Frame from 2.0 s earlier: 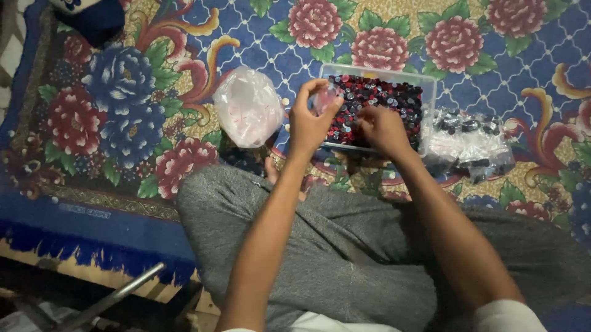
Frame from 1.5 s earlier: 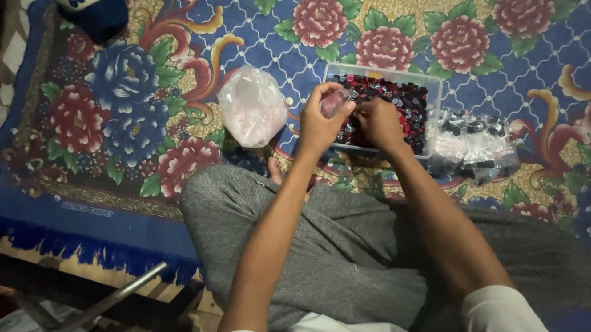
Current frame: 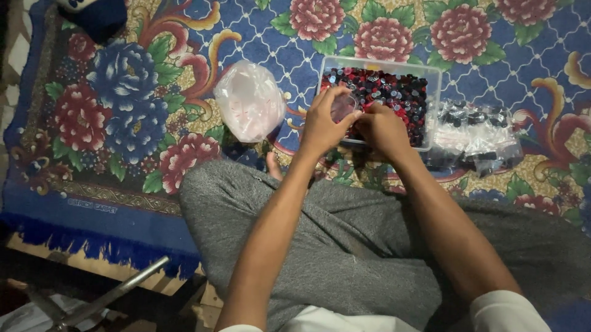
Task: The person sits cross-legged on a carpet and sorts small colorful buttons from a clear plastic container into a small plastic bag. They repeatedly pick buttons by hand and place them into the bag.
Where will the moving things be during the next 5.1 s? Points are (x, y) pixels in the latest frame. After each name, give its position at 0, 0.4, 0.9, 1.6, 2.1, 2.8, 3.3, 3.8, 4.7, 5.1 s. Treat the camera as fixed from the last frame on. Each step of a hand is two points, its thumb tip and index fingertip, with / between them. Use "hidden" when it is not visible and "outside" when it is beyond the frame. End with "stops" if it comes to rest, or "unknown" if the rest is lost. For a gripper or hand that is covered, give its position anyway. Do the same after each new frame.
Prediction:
small clear zip bag: (343, 107) (348, 111) (349, 112) (347, 110) (347, 111) (354, 115) (349, 109) (347, 112) (355, 117) (345, 106)
left hand: (359, 117)/(348, 93) (359, 124)/(356, 98) (355, 126)/(356, 98) (362, 123)/(355, 94) (359, 125)/(354, 97) (357, 131)/(359, 103) (359, 126)/(355, 100) (362, 124)/(354, 97) (357, 131)/(362, 105) (361, 117)/(350, 91)
right hand: (357, 129)/(355, 125) (366, 119)/(365, 113) (363, 109)/(363, 105) (362, 129)/(359, 123) (365, 124)/(361, 116) (368, 118)/(368, 110) (371, 116)/(365, 109) (359, 130)/(360, 126) (365, 122)/(365, 116) (367, 120)/(363, 112)

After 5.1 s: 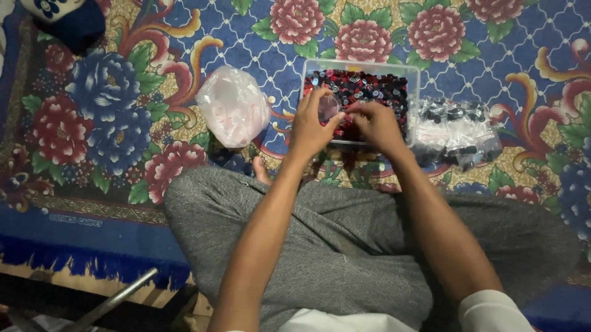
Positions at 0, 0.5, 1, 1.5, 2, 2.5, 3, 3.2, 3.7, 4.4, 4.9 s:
small clear zip bag: (328, 108) (328, 108) (337, 114) (343, 118) (334, 112) (331, 110) (332, 112) (334, 115) (338, 117) (334, 113) (340, 117)
left hand: (343, 118)/(332, 93) (344, 118)/(332, 95) (344, 128)/(344, 102) (344, 132)/(348, 106) (347, 124)/(341, 97) (346, 120)/(336, 95) (347, 122)/(338, 98) (347, 127)/(340, 104) (343, 130)/(344, 103) (343, 124)/(339, 100) (342, 131)/(345, 105)
right hand: (350, 120)/(346, 113) (342, 130)/(341, 126) (352, 118)/(353, 111) (349, 117)/(349, 114) (353, 122)/(350, 113) (348, 127)/(348, 122) (349, 127)/(348, 121) (358, 116)/(357, 109) (349, 117)/(349, 110) (351, 126)/(347, 121) (348, 120)/(345, 113)

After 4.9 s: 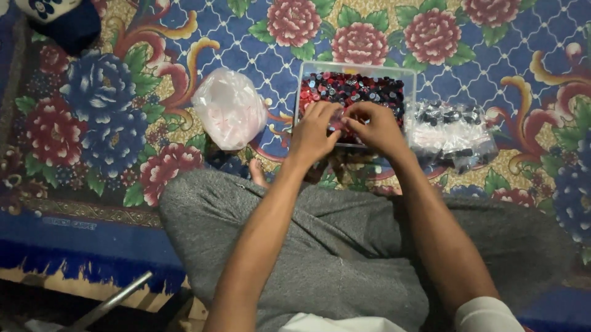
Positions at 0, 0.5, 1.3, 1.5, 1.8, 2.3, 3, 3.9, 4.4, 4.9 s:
small clear zip bag: (337, 119) (330, 115) (329, 116) (329, 115) (330, 116) (333, 118) (331, 116) (340, 121) (466, 106) (472, 144)
left hand: (339, 133)/(341, 108) (342, 127)/(336, 103) (340, 127)/(335, 102) (340, 126)/(334, 101) (340, 128)/(336, 103) (337, 132)/(338, 105) (341, 128)/(335, 103) (342, 136)/(347, 109) (298, 109)/(296, 100) (240, 120)/(229, 104)
right hand: (344, 122)/(342, 116) (347, 135)/(343, 131) (337, 141)/(334, 139) (339, 137)/(337, 136) (351, 127)/(350, 125) (346, 117)/(346, 118) (340, 134)/(343, 130) (344, 130)/(342, 123) (462, 101)/(460, 99) (465, 152)/(463, 141)

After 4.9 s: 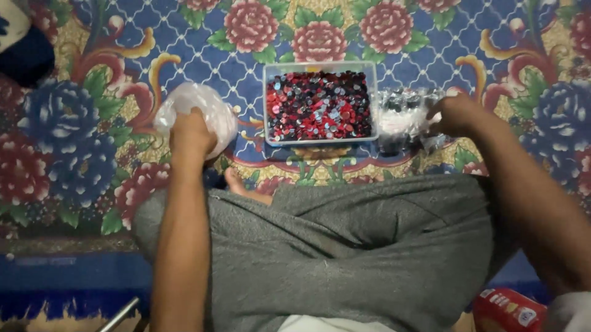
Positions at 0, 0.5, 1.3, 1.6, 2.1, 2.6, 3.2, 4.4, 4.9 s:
small clear zip bag: (434, 124) (447, 119) stops
small clear zip bag: hidden (198, 114) (318, 123) (317, 124) (318, 121) (319, 129) (321, 128) (322, 132) (333, 141)
left hand: (208, 130)/(196, 116) (199, 116)/(197, 115) (314, 121)/(313, 115) (314, 122)/(315, 118) (318, 121)/(305, 111) (316, 124)/(317, 122) (321, 130)/(324, 119) (322, 145)/(327, 121) (329, 143)/(337, 129)
right hand: (430, 133)/(427, 122) (450, 101)/(444, 101) (333, 118)/(329, 109) (324, 124)/(323, 113) (327, 127)/(328, 124) (320, 133)/(317, 130) (320, 130)/(319, 123) (322, 131)/(325, 136) (329, 145)/(321, 147)

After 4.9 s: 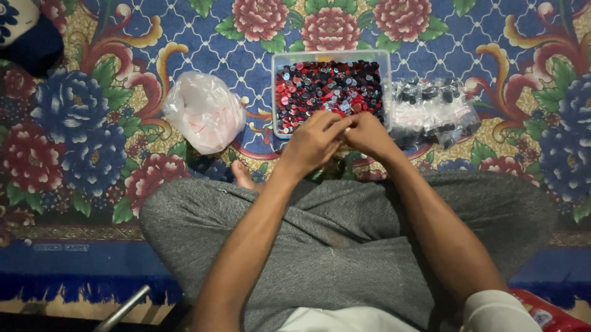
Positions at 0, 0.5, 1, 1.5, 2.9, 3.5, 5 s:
small clear zip bag: (344, 135) (322, 111) (324, 115) (323, 116) (325, 120) (328, 123) (323, 117)
left hand: (340, 137)/(349, 122) (331, 124)/(327, 95) (333, 130)/(329, 101) (332, 131)/(329, 103) (333, 135)/(331, 105) (332, 135)/(332, 111) (331, 131)/(328, 103)
right hand: (340, 138)/(332, 141) (383, 91)/(381, 87) (367, 117)/(360, 104) (358, 116)/(357, 113) (354, 116)/(349, 110) (334, 127)/(328, 117) (359, 115)/(355, 110)

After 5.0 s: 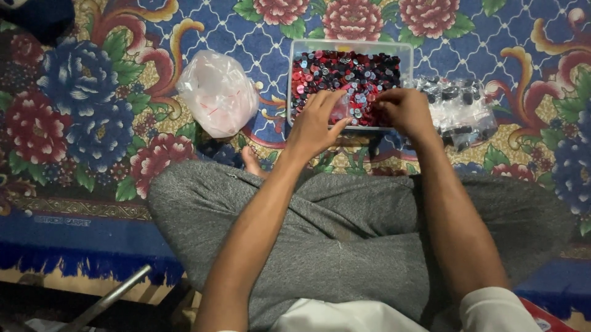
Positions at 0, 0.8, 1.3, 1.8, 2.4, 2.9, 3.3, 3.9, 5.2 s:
right hand: (376, 109)/(372, 103) (373, 112)/(369, 108) (355, 115)/(355, 110) (375, 93)/(374, 94) (374, 116)/(373, 110) (367, 109)/(368, 105) (358, 110)/(357, 108) (361, 108)/(360, 105) (357, 112)/(356, 104)

